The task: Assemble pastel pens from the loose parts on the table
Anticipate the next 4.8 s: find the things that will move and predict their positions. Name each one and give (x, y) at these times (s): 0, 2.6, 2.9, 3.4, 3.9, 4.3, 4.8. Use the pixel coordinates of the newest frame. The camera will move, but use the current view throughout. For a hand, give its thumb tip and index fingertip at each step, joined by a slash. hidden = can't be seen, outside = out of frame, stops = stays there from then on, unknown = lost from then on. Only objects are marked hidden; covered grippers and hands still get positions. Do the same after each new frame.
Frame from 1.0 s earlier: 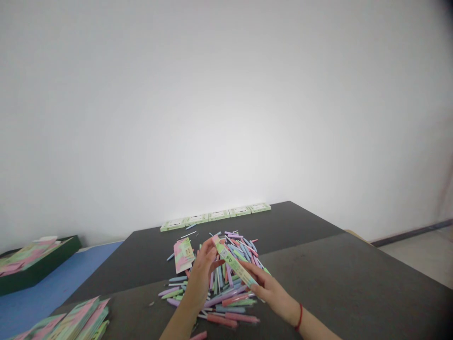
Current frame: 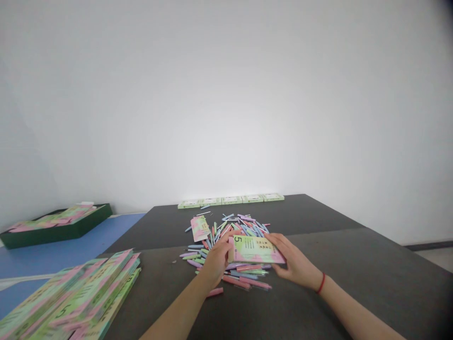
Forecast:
pink and green pen box: (256, 250) (246, 236) (247, 233) (266, 243) (268, 245) stops
left hand: (235, 245)/(241, 233) (221, 231)/(225, 230) (222, 234)/(226, 231) (257, 263)/(255, 250) (263, 268)/(263, 269) (260, 267)/(262, 272) (265, 274)/(266, 269)
right hand: (276, 265)/(265, 236) (264, 244)/(264, 217) (262, 233)/(265, 215) (273, 221)/(263, 220) (270, 224)/(264, 221) (269, 226)/(266, 223) (271, 227)/(267, 218)

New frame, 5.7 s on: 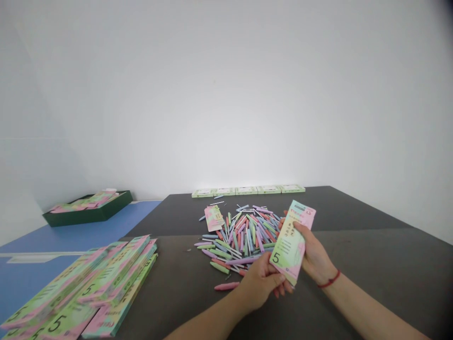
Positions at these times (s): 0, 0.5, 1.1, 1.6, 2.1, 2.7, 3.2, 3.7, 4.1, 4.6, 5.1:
pink and green pen box: (293, 242) (292, 244) (294, 239) (298, 233) (299, 235) (296, 234) (195, 237) (129, 238) stops
pink and green pen box: (214, 217) (214, 217) (214, 217) (214, 217) (214, 217) (214, 217) (214, 217) (214, 217) (212, 212) (278, 215) (280, 222)
left hand: (287, 277)/(285, 267) (288, 296)/(274, 241) (287, 288)/(266, 240) (287, 272)/(285, 281) (284, 270)/(285, 281) (268, 265)/(261, 232) unknown
right hand: (291, 224)/(287, 217) (285, 227)/(278, 227) (284, 226)/(277, 222) (289, 222)/(282, 217) (287, 223)/(284, 221) (282, 227)/(271, 222) (276, 233)/(276, 219) (276, 237)/(273, 223) (272, 248)/(266, 230) (282, 227)/(268, 215) (286, 224)/(265, 217)

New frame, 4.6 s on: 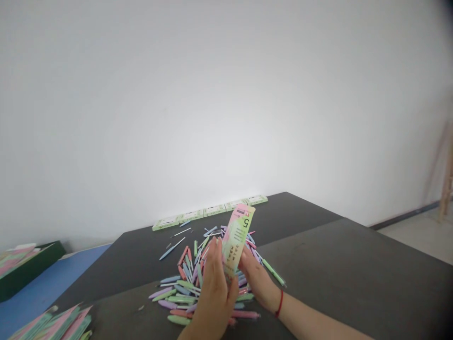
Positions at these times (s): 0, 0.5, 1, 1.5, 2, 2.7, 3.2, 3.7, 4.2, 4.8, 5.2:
pink and green pen box: (237, 240) (240, 247) (242, 254) (232, 256) (225, 261) (229, 263) (230, 264) (232, 265) stops
left hand: (229, 273)/(220, 244) (236, 284)/(225, 250) (246, 295)/(228, 253) (226, 274)/(209, 233) (217, 274)/(214, 241) (215, 278)/(214, 258) (216, 279)/(212, 244) (210, 265)/(213, 244) (216, 272)/(218, 248) (211, 260)/(215, 255) (208, 261)/(213, 253)
right hand: (242, 252)/(230, 241) (246, 247)/(227, 243) (238, 261)/(225, 253) (232, 277)/(229, 242) (233, 289)/(227, 242) (235, 283)/(228, 248) (236, 282)/(228, 247) (237, 283)/(229, 251) (237, 289)/(228, 257) (236, 287)/(229, 254) (235, 284)/(229, 252)

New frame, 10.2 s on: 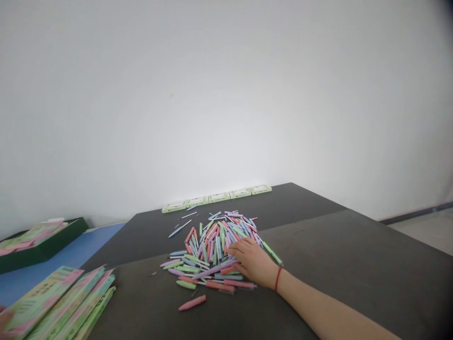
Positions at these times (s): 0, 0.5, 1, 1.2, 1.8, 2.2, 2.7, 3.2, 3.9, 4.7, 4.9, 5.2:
pile of pastel pen parts: (217, 250) (217, 250) (216, 243) (216, 240) (215, 235) stops
long purple pen: (218, 268) (218, 268) (218, 262) (223, 259) (218, 248) (223, 243) (226, 251) (225, 258) (228, 251) (222, 260) stops
pink pen barrel: (193, 303) (193, 303) (194, 285) (195, 277) (177, 280) stops
right hand: (232, 265)/(226, 255) (230, 302)/(219, 265) (228, 284)/(222, 256) (226, 272)/(222, 249) (224, 254)/(220, 236) (236, 245)/(232, 234) (232, 254)/(227, 245) (233, 260)/(235, 261) (237, 253)/(237, 253) (231, 264)/(235, 265) (231, 264)/(235, 266) (230, 262)/(228, 257)

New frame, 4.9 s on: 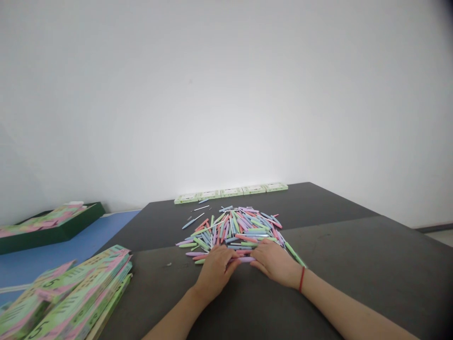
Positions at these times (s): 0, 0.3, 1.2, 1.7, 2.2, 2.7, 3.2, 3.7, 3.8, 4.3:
long purple pen: (245, 259) (245, 256) (315, 256) (330, 259) stops
pink pen barrel: (214, 279) (214, 279) (214, 279) (214, 279) (214, 279) (214, 279) (214, 279) (200, 305) (198, 303) (191, 298)
coral red pen barrel: hidden hidden (204, 257) (204, 257) (204, 257) (205, 258) (207, 260) (210, 264) (224, 274) (238, 282)
green pen barrel: hidden hidden (204, 262) (204, 262) (204, 262) (204, 262) (206, 274) (207, 292) hidden hidden
thin white pen refill: hidden hidden hidden hidden hidden hidden (231, 260) (234, 255) (240, 263) (249, 275)
left hand: (239, 261)/(241, 261) (239, 259)/(238, 260) (235, 256)/(235, 264) (209, 244)/(214, 244) (198, 238)/(202, 239) (205, 241)/(210, 243) (197, 256)/(200, 260) (208, 265)/(205, 271) (223, 272)/(220, 279) (234, 285)/(238, 284)
right hand: (250, 262)/(254, 265) (250, 260)/(247, 254) (290, 240)/(295, 248) (313, 244)/(312, 244) (249, 256)/(249, 253) (237, 256)/(236, 253) (250, 263)/(248, 259) (263, 268)/(255, 260) (258, 276)/(247, 257) (255, 284)/(246, 285)

